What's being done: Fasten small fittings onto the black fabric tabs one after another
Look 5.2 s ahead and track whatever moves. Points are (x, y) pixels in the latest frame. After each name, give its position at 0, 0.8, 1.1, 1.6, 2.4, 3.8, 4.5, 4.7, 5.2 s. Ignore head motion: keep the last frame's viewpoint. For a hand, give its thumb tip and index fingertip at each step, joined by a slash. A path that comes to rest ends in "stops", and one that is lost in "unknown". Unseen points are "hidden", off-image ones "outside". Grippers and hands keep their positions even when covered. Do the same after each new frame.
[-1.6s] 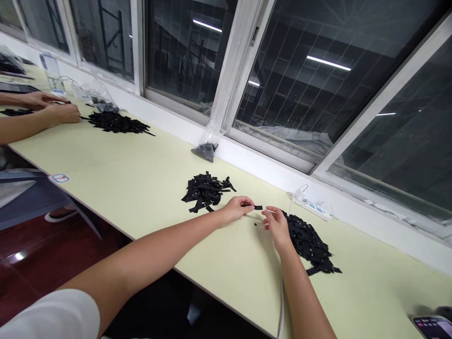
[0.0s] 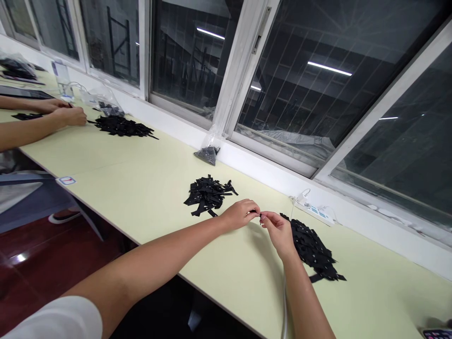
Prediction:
black fabric tab: hidden hidden hidden hidden hidden (249, 202) (261, 213) (260, 215) (254, 216)
left hand: (258, 214)/(260, 217) (257, 217)/(257, 217) (257, 219)/(258, 218) (259, 217)/(259, 216) (222, 190)/(227, 189) (246, 198)/(252, 194) (255, 212)/(262, 204) (257, 218)/(265, 213) (252, 220)/(259, 223)
right hand: (261, 216)/(259, 215) (257, 218)/(255, 215) (257, 219)/(255, 218) (259, 215)/(259, 216) (317, 229)/(322, 227) (275, 211)/(270, 210) (262, 216)/(263, 218) (261, 215)/(261, 216) (256, 219)/(253, 217)

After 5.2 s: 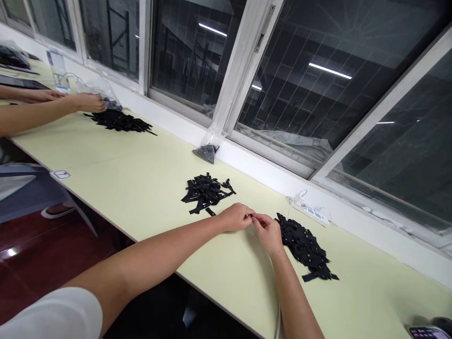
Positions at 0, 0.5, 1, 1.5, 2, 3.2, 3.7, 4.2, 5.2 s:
black fabric tab: (251, 216) (252, 216) (253, 218) (252, 217) (251, 217) (254, 222) (255, 220) (271, 216) (258, 214)
left hand: (249, 220)/(256, 223) (248, 218)/(256, 223) (248, 218)/(255, 224) (250, 218)/(251, 222) (250, 221)/(249, 222) (248, 214)/(251, 214) (247, 214)/(251, 216) (249, 213)/(251, 220) (256, 221)/(257, 220)
right hand: (253, 218)/(250, 216) (252, 219)/(247, 217) (253, 219)/(248, 218) (254, 219)/(251, 218) (252, 220)/(252, 223) (256, 219)/(256, 223) (257, 218)/(257, 222) (276, 213)/(273, 219) (260, 215)/(259, 216)

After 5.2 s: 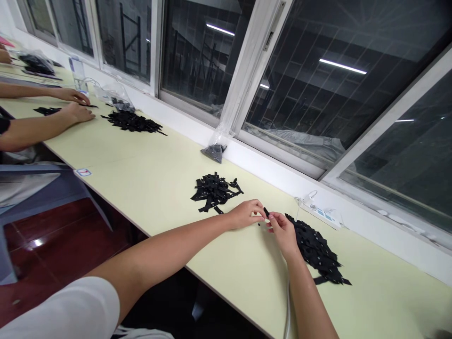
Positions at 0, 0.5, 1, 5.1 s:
left hand: (264, 220)/(266, 220) (262, 217)/(263, 216) (260, 218)/(262, 216) (259, 212)/(258, 213)
right hand: (269, 215)/(268, 215) (265, 216)/(262, 216) (261, 218)/(259, 217) (396, 309)/(399, 321)

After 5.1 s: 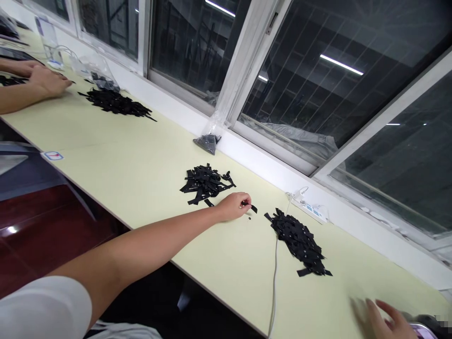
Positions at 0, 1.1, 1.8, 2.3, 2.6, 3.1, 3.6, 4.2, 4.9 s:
black fabric tab: (251, 206) (251, 200) (252, 201) (253, 202) (252, 202) (256, 217) (255, 218) (254, 218) (251, 209)
left hand: (250, 207)/(249, 208) (248, 200)/(248, 201) (249, 201)/(250, 202) (249, 202)/(249, 202) (250, 201)/(249, 203) (255, 216)/(256, 217) (254, 215)/(254, 216) (253, 213)/(252, 213) (252, 212)/(252, 212)
right hand: (369, 298)/(370, 308) (261, 220)/(256, 219) (253, 219)/(248, 217) (255, 218)/(253, 220) (259, 217)/(255, 215) (262, 209)/(261, 212) (256, 209)/(253, 211) (255, 209)/(251, 211) (252, 211)/(251, 210)

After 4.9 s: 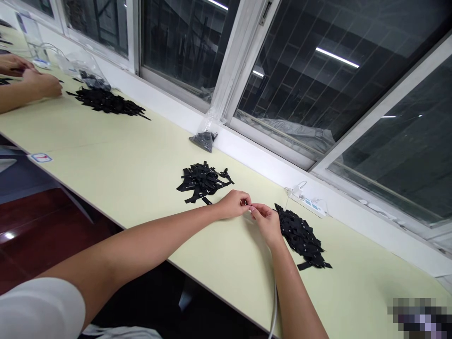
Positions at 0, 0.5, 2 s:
black fabric tab: (249, 205) (249, 206) (301, 222)
right hand: (250, 207)/(249, 207) (250, 207)/(250, 207) (299, 222)/(300, 220)

